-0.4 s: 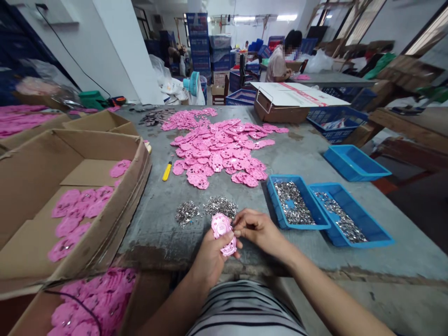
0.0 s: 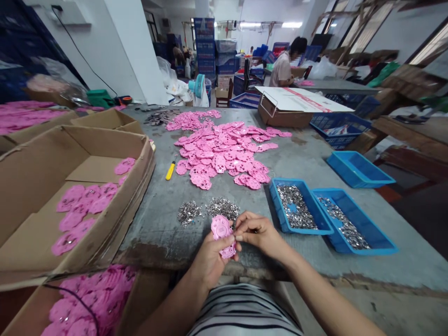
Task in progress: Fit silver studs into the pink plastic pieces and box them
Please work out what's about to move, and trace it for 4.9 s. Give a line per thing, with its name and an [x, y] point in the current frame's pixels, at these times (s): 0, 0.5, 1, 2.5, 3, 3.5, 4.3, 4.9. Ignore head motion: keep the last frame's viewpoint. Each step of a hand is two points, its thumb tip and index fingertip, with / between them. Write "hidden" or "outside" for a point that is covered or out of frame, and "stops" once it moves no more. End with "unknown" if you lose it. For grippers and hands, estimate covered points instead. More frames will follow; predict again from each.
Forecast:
pink plastic piece: [223, 236] [214, 221] [214, 219] [215, 232] [216, 236] [217, 239] [247, 236] [239, 255]
left hand: [239, 235]/[234, 224] [234, 226]/[224, 213] [206, 211]/[214, 203] [210, 222]/[221, 227] [212, 226]/[221, 227] [213, 232]/[221, 228] [264, 240]/[248, 229] [261, 266]/[241, 244]
right hand: [236, 236]/[236, 240] [226, 225]/[233, 229] [221, 221]/[227, 228] [311, 212]/[311, 213] [317, 216]/[319, 217] [331, 219]/[322, 215] [310, 231]/[308, 230] [259, 269]/[263, 268]

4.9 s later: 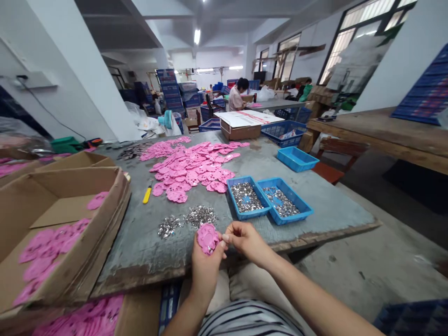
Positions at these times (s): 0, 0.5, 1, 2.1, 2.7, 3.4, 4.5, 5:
pink plastic piece: [208, 238] [203, 235] [209, 237] [211, 238] [215, 236] [216, 233] hidden hidden
left hand: [224, 239]/[210, 230] [218, 239]/[207, 231] [208, 228]/[210, 227] [209, 226]/[217, 224] [213, 222]/[221, 222] [223, 238]/[220, 222] [55, 331]/[63, 328] unknown
right hand: [216, 235]/[227, 240] [213, 238]/[222, 244] [222, 229]/[225, 236] [214, 237]/[220, 242] [217, 234]/[223, 241] [217, 232]/[221, 237] [204, 255]/[207, 257] [206, 252]/[212, 254]

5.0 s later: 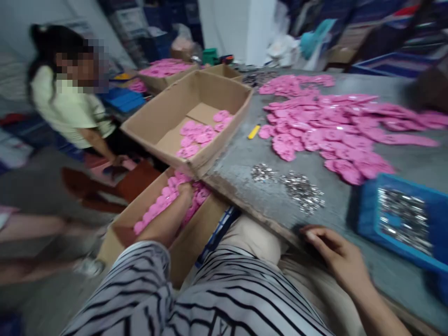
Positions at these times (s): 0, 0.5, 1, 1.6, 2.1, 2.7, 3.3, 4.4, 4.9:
pink plastic piece: [283, 147] [283, 147] [288, 156] [274, 204] [281, 205] [293, 206] [296, 204] [309, 210] [311, 212]
right hand: [304, 233]/[304, 237] [303, 172]/[301, 171] [298, 163]/[297, 160] [342, 221]/[346, 206] [325, 209]/[319, 208] [329, 218]/[324, 221] [322, 224]/[320, 227] [326, 224]/[323, 230] [326, 226]/[326, 235]

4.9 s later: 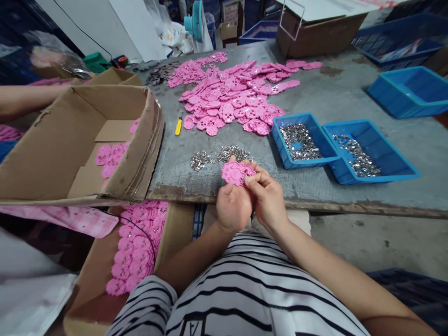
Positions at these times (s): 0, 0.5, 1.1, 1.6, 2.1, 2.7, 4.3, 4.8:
pink plastic piece: [237, 174] [234, 173] [226, 175] [241, 176] [243, 178] [244, 183] [234, 196] [240, 213]
left hand: [234, 179]/[241, 156] [240, 180]/[234, 159] [233, 180]/[225, 168] [244, 187]/[242, 161] [247, 185]/[237, 153] [255, 183]/[248, 175] [251, 208]/[236, 195] [262, 224]/[247, 209]
right hand: [244, 179]/[248, 185] [250, 177]/[253, 180] [299, 145]/[300, 146] [296, 155]/[297, 156] [302, 143]/[300, 143] [266, 167]/[272, 167] [254, 221]/[252, 220] unknown

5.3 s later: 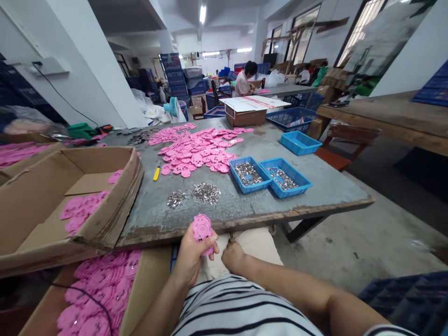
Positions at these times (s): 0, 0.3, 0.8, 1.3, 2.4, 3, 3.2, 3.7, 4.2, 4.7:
pink plastic piece: [203, 231] [197, 232] [197, 212] [205, 196] [215, 204] [218, 204] [219, 203] [218, 202] [219, 208] [215, 209]
left hand: [218, 233]/[207, 228] [211, 233]/[202, 228] [211, 213]/[202, 211] [218, 198]/[206, 195] [204, 190]/[217, 191] [209, 191]/[220, 194] [211, 190]/[220, 193] [226, 204]/[218, 195] [226, 211]/[220, 201] [222, 211]/[216, 202]

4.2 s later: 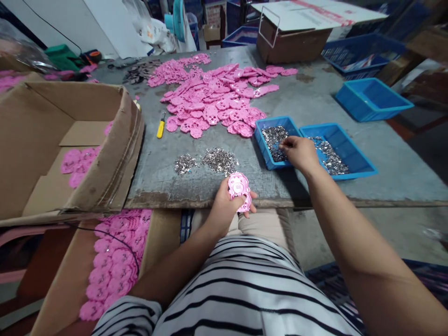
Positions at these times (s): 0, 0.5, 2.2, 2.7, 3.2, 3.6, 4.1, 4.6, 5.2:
pink plastic piece: [239, 190] [234, 191] [224, 179] [234, 182] [235, 182] [239, 181] [239, 180] [237, 179] [236, 178]
left hand: [249, 198]/[242, 181] [244, 197]/[236, 181] [241, 183]/[221, 171] [208, 180]/[234, 163] [210, 184]/[234, 161] [219, 184]/[242, 160] [221, 186]/[243, 163] [250, 181]/[238, 170] [246, 181]/[237, 167]
right hand: [280, 147]/[277, 148] [281, 146]/[281, 144] [238, 188]/[245, 190] [244, 187]/[247, 195] [245, 185]/[249, 195] [247, 186]/[253, 194] [248, 184]/[253, 191] [326, 145]/[326, 142] [317, 158]/[314, 160]

